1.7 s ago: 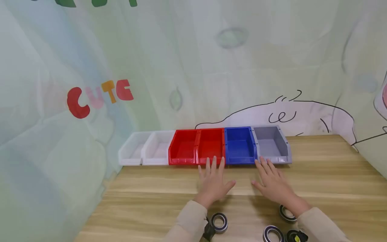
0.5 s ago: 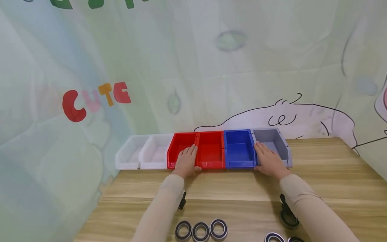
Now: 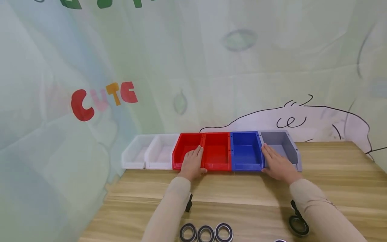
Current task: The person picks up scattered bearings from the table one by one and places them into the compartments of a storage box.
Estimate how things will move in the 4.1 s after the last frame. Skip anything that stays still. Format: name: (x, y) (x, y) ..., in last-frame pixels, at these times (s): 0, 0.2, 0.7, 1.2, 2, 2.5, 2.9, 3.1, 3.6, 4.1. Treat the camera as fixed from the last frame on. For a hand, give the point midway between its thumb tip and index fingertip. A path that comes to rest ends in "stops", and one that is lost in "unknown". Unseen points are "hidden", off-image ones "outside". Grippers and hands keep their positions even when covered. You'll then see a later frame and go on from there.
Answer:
multicolored six-compartment storage box: (204, 151) (204, 152) (205, 153) (206, 154) (212, 158) (216, 161) (219, 164) (220, 164) (224, 167) (228, 169)
right hand: (254, 158) (255, 158) (257, 160) (260, 162) (268, 167) (275, 171) (281, 174) (283, 175) (289, 179) (296, 182)

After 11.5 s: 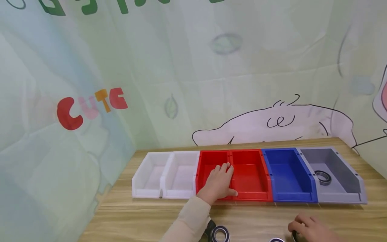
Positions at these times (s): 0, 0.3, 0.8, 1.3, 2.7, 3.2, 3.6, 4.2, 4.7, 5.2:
black and silver bearing: (299, 237) (301, 223) (291, 189) (281, 175) stops
black and silver bearing: (277, 241) (277, 241) (277, 241) (277, 241) (277, 241) (277, 241) (277, 241) hidden hidden (264, 225)
right hand: (278, 239) (280, 222) (274, 189) (266, 175) (271, 170) (271, 204) (263, 234) outside outside (246, 225)

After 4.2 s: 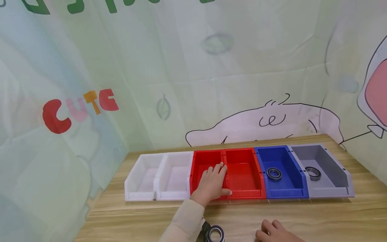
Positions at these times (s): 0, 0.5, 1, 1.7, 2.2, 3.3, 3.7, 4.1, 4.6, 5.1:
black and silver bearing: hidden hidden (259, 223) (245, 181) (244, 176) (243, 177) hidden hidden hidden hidden
black and silver bearing: (215, 235) (215, 235) (215, 235) (215, 235) (215, 235) (215, 235) (215, 235) (215, 235) (221, 238) (222, 229)
left hand: (221, 178) (221, 178) (221, 178) (221, 179) (226, 180) (220, 178) (218, 191) (221, 236) outside (220, 231)
right hand: outside outside (242, 224) (232, 183) (232, 176) (230, 173) (222, 178) (220, 181) stops

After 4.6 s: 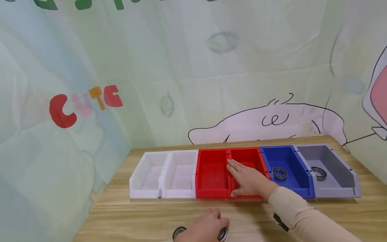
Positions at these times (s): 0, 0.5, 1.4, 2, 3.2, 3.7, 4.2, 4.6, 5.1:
black and silver bearing: (220, 234) (222, 225) (211, 187) (217, 175) stops
left hand: (222, 238) (220, 228) (208, 188) (214, 176) (214, 166) (214, 197) (209, 241) stops

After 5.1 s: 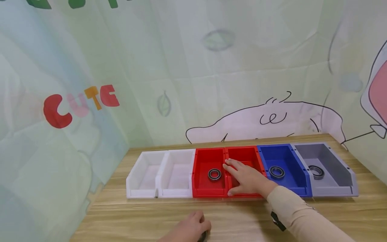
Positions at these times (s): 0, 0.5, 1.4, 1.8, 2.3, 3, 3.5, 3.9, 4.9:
black and silver bearing: (201, 235) (189, 226) (176, 181) (182, 171) stops
black and silver bearing: (177, 235) (177, 235) (177, 235) (177, 235) (177, 235) (177, 235) (177, 235) (171, 231) (160, 223)
left hand: (205, 240) (190, 228) (174, 182) (179, 172) (181, 171) (180, 164) (178, 191) unknown

